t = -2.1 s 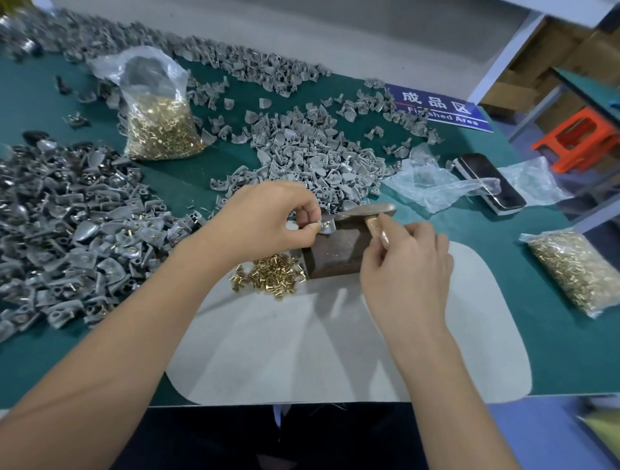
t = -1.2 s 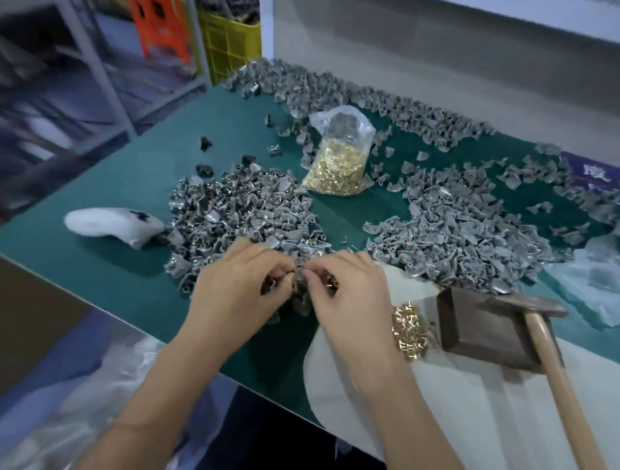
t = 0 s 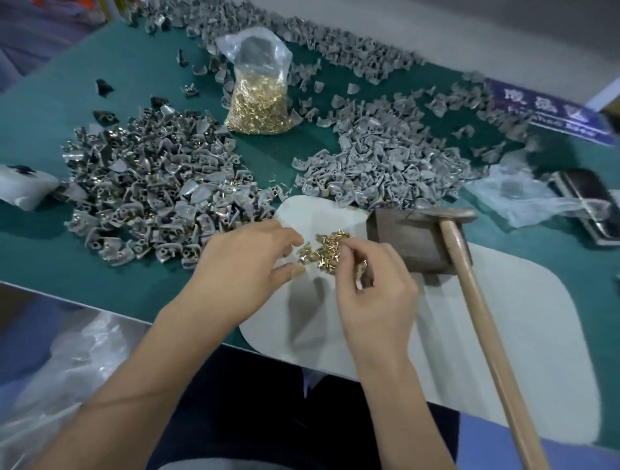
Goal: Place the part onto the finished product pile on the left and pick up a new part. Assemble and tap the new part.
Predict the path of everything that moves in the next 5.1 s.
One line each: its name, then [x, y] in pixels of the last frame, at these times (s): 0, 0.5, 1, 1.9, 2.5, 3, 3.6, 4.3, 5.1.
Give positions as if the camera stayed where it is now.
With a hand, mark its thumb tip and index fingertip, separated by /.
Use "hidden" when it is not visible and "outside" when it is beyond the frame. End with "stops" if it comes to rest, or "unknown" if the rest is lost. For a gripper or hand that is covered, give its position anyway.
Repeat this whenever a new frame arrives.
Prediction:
small gray plastic part: hidden hidden hidden hidden [357, 214] [360, 215] [394, 209] [408, 226] [408, 231]
small brass pin: hidden [313, 258] [339, 245] hidden hidden hidden hidden hidden [408, 226]
left hand: [306, 258]/[306, 234] [309, 250]/[308, 249] [329, 241]/[340, 245] [339, 201]/[348, 189] [348, 202]/[347, 199] [359, 213]/[373, 203] [390, 202]/[390, 202] [402, 220]/[403, 218] [405, 225]/[406, 225]
right hand: [352, 250]/[349, 243] [349, 253]/[346, 245] [341, 256]/[344, 243] [365, 260]/[373, 260] [361, 259]/[374, 261] [359, 259]/[370, 258] [392, 248]/[392, 240] [483, 224]/[482, 222] [412, 227]/[406, 226]

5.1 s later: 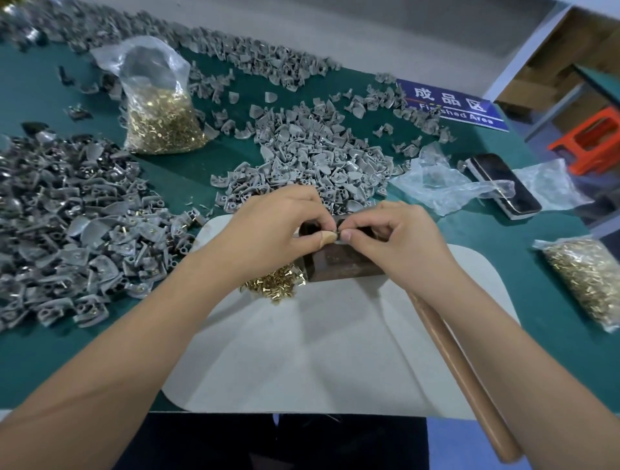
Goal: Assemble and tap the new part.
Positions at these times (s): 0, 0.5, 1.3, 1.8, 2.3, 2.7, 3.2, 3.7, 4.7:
wooden-handled hammer: [426, 312] [426, 312] [426, 312] [426, 312] [426, 312] [426, 312] [413, 229] [404, 221] [387, 214]
right hand: [342, 232]/[335, 233] [341, 219]/[333, 228] [343, 230]/[339, 235] [346, 228]/[342, 233] [351, 230]/[338, 239] [344, 233]/[340, 234] [417, 234]/[425, 250] [406, 217]/[396, 233] [392, 208]/[392, 228]

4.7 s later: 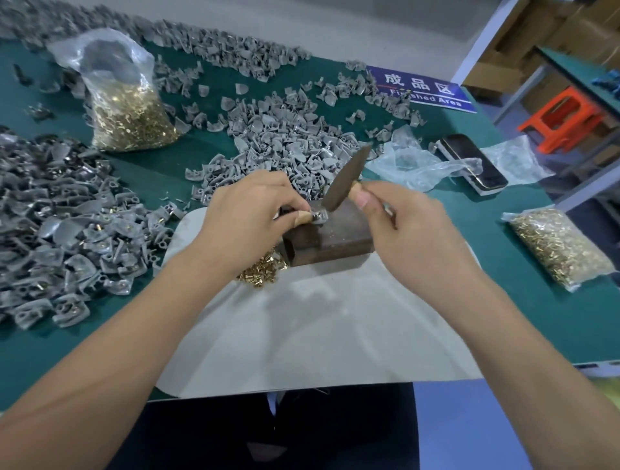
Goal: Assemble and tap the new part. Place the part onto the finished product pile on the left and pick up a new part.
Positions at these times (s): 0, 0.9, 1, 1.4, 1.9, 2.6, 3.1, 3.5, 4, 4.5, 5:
wooden-handled hammer: [355, 190] [355, 197] [369, 178] [351, 181] [379, 175] [354, 213] [371, 238] stops
small gray plastic part: [320, 216] [319, 215] [319, 215] [317, 216] [315, 218] [310, 215] [307, 192] [213, 190] [115, 208] hidden hidden
left hand: [309, 211]/[308, 213] [310, 214]/[306, 213] [308, 214]/[307, 213] [306, 209]/[306, 209] [307, 210]/[308, 209] [298, 214]/[298, 213] [291, 190]/[299, 183] [203, 190]/[208, 183] [95, 222]/[95, 206] [221, 260]/[222, 238] [209, 267]/[201, 265]
right hand: [362, 187]/[364, 207] [366, 201]/[364, 213] [378, 185]/[368, 191] [361, 184]/[350, 188] [388, 190]/[374, 178] [361, 237]/[359, 204] [318, 198]/[314, 189] [223, 189]/[217, 186] [137, 202]/[129, 205] [272, 240]/[272, 236] [265, 245]/[264, 243]

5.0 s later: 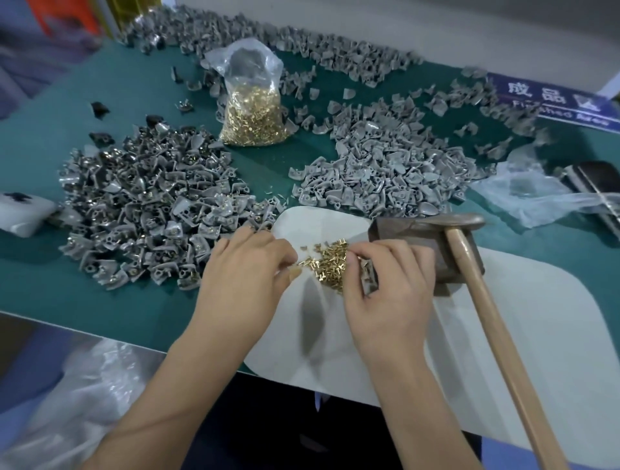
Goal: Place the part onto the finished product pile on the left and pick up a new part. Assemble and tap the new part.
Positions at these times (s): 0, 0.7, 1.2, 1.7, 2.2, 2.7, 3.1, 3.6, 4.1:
small gray plastic part: hidden hidden hidden [328, 198] [395, 180] [432, 203] [429, 220] [432, 217] [417, 240]
small brass pin: [300, 266] [340, 257] hidden hidden hidden hidden hidden hidden hidden
left hand: [300, 264]/[292, 260] [338, 251]/[344, 255] [307, 214]/[312, 204] [326, 194]/[326, 192] [389, 180]/[415, 174] [419, 213]/[449, 195] [421, 222]/[434, 226] [419, 226]/[435, 206] [413, 230]/[418, 225]
right hand: [355, 254]/[355, 251] [344, 265]/[345, 252] [361, 258]/[360, 257] [361, 258]/[360, 256] [403, 246]/[401, 242] [446, 208]/[445, 205] [446, 215]/[441, 212] [443, 211]/[433, 215] [439, 232]/[435, 232]

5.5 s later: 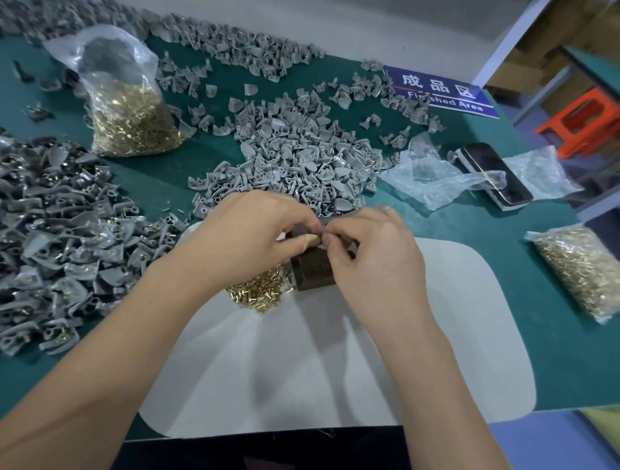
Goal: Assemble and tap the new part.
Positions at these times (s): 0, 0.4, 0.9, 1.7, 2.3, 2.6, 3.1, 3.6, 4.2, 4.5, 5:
wooden-handled hammer: hidden hidden hidden hidden [349, 221] [391, 228] [381, 221] [367, 219] [363, 222] [369, 217] [392, 211]
left hand: [316, 238]/[323, 234] [315, 236]/[320, 233] [318, 234]/[317, 236] [314, 238]/[309, 240] [313, 241]/[307, 241] [314, 238]/[313, 235] [317, 232]/[316, 231] [316, 233]/[314, 229] [315, 230]/[312, 228] [315, 230]/[313, 227] [319, 233]/[317, 232]
right hand: [330, 234]/[322, 238] [335, 232]/[336, 242] [329, 234]/[322, 237] [330, 236]/[322, 241] [360, 232]/[358, 217] [402, 231]/[408, 237] [392, 216]/[391, 247] [377, 216]/[371, 231] [374, 218]/[367, 227] [381, 213]/[376, 226] [402, 229]/[395, 210]

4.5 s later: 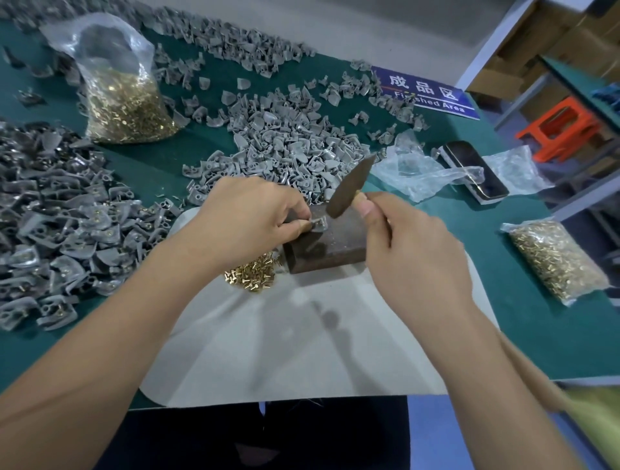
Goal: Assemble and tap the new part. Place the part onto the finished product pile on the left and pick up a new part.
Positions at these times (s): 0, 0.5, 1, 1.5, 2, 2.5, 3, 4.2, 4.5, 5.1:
wooden-handled hammer: [356, 197] [378, 195] [349, 216] [347, 229] stops
small gray plastic part: [319, 224] [318, 224] [292, 214] hidden hidden hidden hidden hidden hidden hidden
small gray plastic part: hidden hidden hidden hidden hidden [235, 184] [220, 188] [271, 194] [311, 199] [317, 214]
small brass pin: [319, 223] [318, 223] [292, 213] hidden hidden hidden hidden hidden hidden hidden
left hand: [306, 216]/[304, 213] [310, 218]/[308, 217] [282, 210]/[279, 209] [103, 228]/[98, 232] [203, 188]/[214, 170] [227, 187]/[234, 176] [225, 184]/[212, 179] [265, 194]/[267, 189] [303, 201]/[307, 195] [308, 218]/[309, 210]
right hand: [367, 196]/[363, 210] [387, 213]/[381, 197] [359, 239]/[358, 209] [247, 246]/[239, 239] [263, 253]/[263, 246] [226, 263]/[237, 254] [217, 262]/[222, 249] [300, 210]/[284, 212] [356, 225]/[354, 213] [326, 215]/[323, 207]

